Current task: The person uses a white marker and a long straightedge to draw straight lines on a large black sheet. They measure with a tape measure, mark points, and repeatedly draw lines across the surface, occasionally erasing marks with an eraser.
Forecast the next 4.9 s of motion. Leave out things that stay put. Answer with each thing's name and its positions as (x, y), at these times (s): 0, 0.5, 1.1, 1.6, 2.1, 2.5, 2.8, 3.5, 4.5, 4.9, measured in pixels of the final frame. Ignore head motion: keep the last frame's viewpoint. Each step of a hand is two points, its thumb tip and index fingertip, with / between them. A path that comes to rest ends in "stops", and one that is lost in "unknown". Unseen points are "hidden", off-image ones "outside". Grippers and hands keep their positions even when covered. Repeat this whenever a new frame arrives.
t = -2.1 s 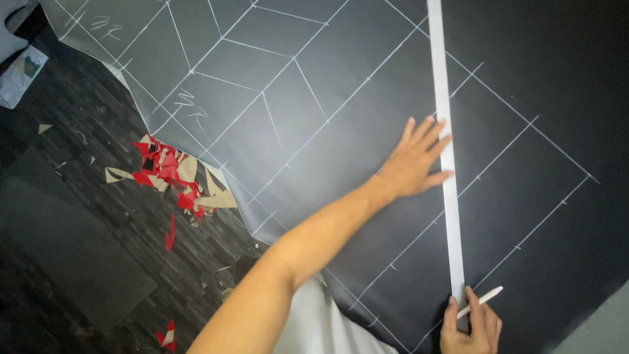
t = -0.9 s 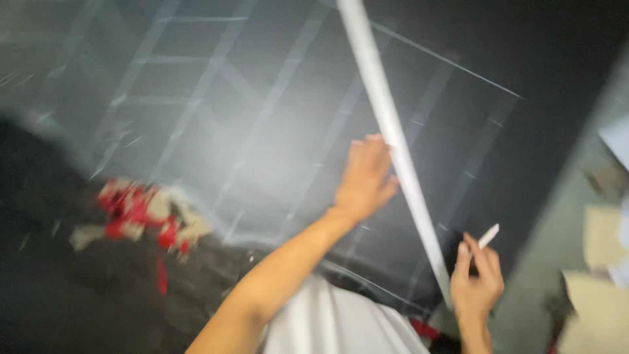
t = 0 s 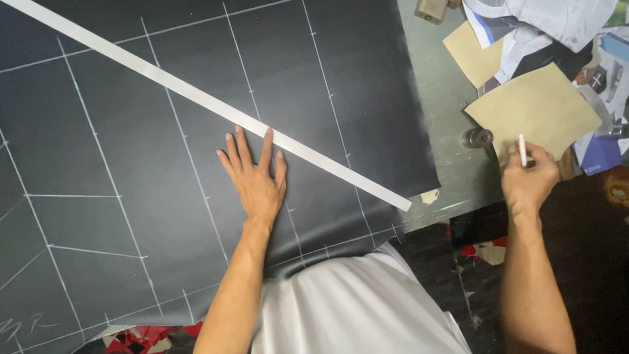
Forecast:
white marker pen: (523, 150) (516, 19) (412, 56) (297, 98) (196, 189) (116, 45) (132, 56) (201, 141) (206, 139) (207, 139)
black tape measure: hidden outside (388, 38) (290, 109) (198, 233) (153, 276) (124, 266) (125, 258) (122, 261) (127, 276)
left hand: (280, 156)/(269, 131) (299, 158)/(261, 129) (294, 157)/(266, 123) (277, 130)/(247, 102) (197, 230)/(181, 226) (136, 273)/(130, 273) (140, 252)/(135, 261) (139, 243)/(133, 254) (139, 247)/(134, 256) (145, 260)/(139, 270)
right hand: (515, 151)/(521, 146) (506, 29)/(510, 22) outside (288, 115)/(289, 95) (194, 212)/(200, 209) (109, 62)/(126, 62) (122, 66)/(130, 60) (197, 133)/(184, 134) (195, 148)/(190, 143) (196, 147)/(192, 142)

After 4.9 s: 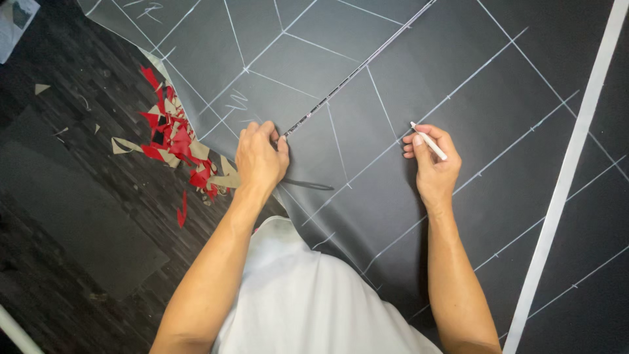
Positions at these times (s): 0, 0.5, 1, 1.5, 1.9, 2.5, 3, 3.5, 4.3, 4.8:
white marker pen: (429, 142) (431, 141) (434, 149) (434, 153) (434, 152) (437, 103) (427, 64) (427, 63) (427, 56) (446, 55)
right hand: (417, 136)/(417, 127) (420, 136)/(419, 126) (423, 140)/(423, 132) (425, 142)/(424, 134) (424, 143)/(424, 134) (425, 94)/(420, 84) (405, 59)/(402, 56) (406, 58)/(405, 58) (404, 52)/(402, 54) (425, 54)/(423, 53)

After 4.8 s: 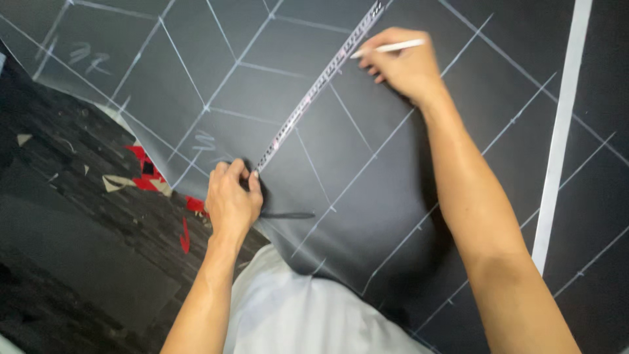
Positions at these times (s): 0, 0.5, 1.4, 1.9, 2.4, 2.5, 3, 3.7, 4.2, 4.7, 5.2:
white marker pen: (390, 47) (421, 7) (414, 6) (428, 11) (471, 163) (474, 210) (491, 301) outside outside outside outside
black tape measure: (246, 183) (246, 180) (247, 178) (246, 180) (257, 183) (250, 192) (204, 221) outside outside outside outside
left hand: (256, 174)/(245, 176) (254, 174)/(245, 177) (255, 172)/(246, 177) (254, 172)/(244, 174) (259, 172)/(250, 172) (249, 183)/(240, 179) (217, 201)/(207, 209) outside/(471, 301) (607, 349)/(589, 320) (578, 327)/(580, 312) (605, 347)/(606, 326)
right hand: (368, 53)/(366, 51) (395, 6)/(398, 10) (401, 3)/(401, 1) (404, 6)/(406, 10) (455, 151)/(449, 147) (457, 199)/(452, 189) (487, 282)/(478, 262) (581, 351)/(563, 342) outside outside outside

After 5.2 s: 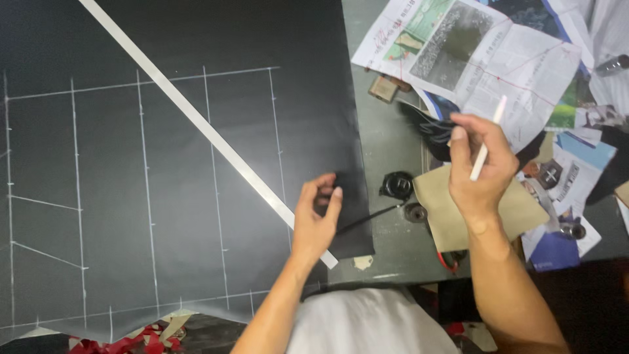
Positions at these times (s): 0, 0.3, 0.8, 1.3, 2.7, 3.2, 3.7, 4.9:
white marker pen: (487, 143) (430, 154) (382, 113) hidden hidden hidden hidden hidden
black leather scrap with beige backing: (434, 130) (387, 174) (264, 186) (248, 229) (233, 173) (233, 167) (205, 161) (212, 154)
left hand: (338, 191)/(333, 175) (342, 201)/(306, 151) (254, 199)/(237, 178) (216, 246)/(189, 226) (206, 250)/(163, 223) (208, 251)/(166, 223) (209, 252)/(165, 224) (213, 253)/(171, 225)
right hand: (460, 131)/(459, 118) (409, 156)/(399, 142) (377, 133)/(370, 120) (354, 138)/(352, 111) (128, 197)/(132, 189) (136, 199)/(143, 190) (112, 201)/(118, 188) (130, 200)/(135, 188)

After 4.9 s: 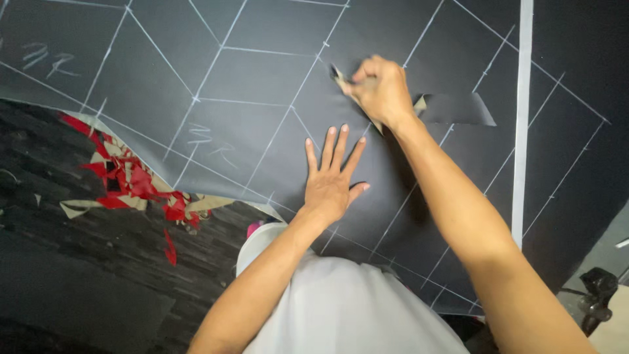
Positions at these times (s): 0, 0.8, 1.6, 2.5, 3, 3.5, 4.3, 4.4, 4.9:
long white straightedge: (522, 123) (522, 123) (522, 123) (522, 123) (522, 123) (522, 123) (522, 123) (522, 123) (578, 208)
white marker pen: hidden hidden hidden hidden hidden outside outside outside (537, 247)
black leather scrap with beige backing: (421, 106) (391, 115) (422, 129) (448, 136) (596, 242) (603, 253) (610, 266) stops
left hand: (368, 190)/(362, 142) (372, 191)/(364, 145) (376, 190)/(352, 135) (379, 197)/(352, 142) (372, 200)/(347, 153) (390, 198)/(373, 163) (406, 224)/(392, 194) (405, 222)/(391, 192) (373, 182)/(356, 156)
right hand: (345, 94)/(358, 87) (327, 62)/(336, 62) (354, 101)/(367, 94) (399, 115)/(411, 111) outside unknown

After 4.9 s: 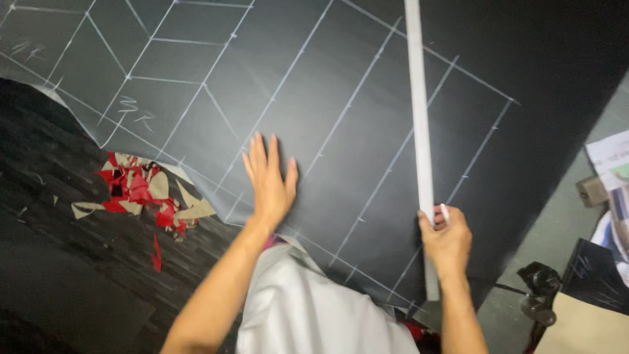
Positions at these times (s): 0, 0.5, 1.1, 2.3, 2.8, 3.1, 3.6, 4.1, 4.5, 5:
long white straightedge: (422, 143) (425, 144) (382, 127) (288, 144) stops
white marker pen: (444, 213) (445, 225) (398, 248) (343, 239) (345, 234) (346, 233) (348, 229) (356, 197) (272, 123) (238, 88)
left hand: (293, 162)/(273, 138) (258, 92)/(244, 66) (246, 91)/(238, 71) (274, 122)/(229, 62) (278, 128)/(228, 60) (278, 127)/(229, 60) (279, 125)/(228, 59) (280, 126)/(229, 60) (279, 126)/(225, 58) (276, 127)/(219, 59)
right hand: (421, 214)/(436, 213) (429, 225)/(442, 222) (387, 237)/(407, 224) (341, 234)/(347, 220) (343, 230)/(350, 219) (343, 229)/(349, 218) (342, 228)/(349, 218) (360, 200)/(364, 179) (297, 128)/(290, 118) (271, 92)/(261, 85)

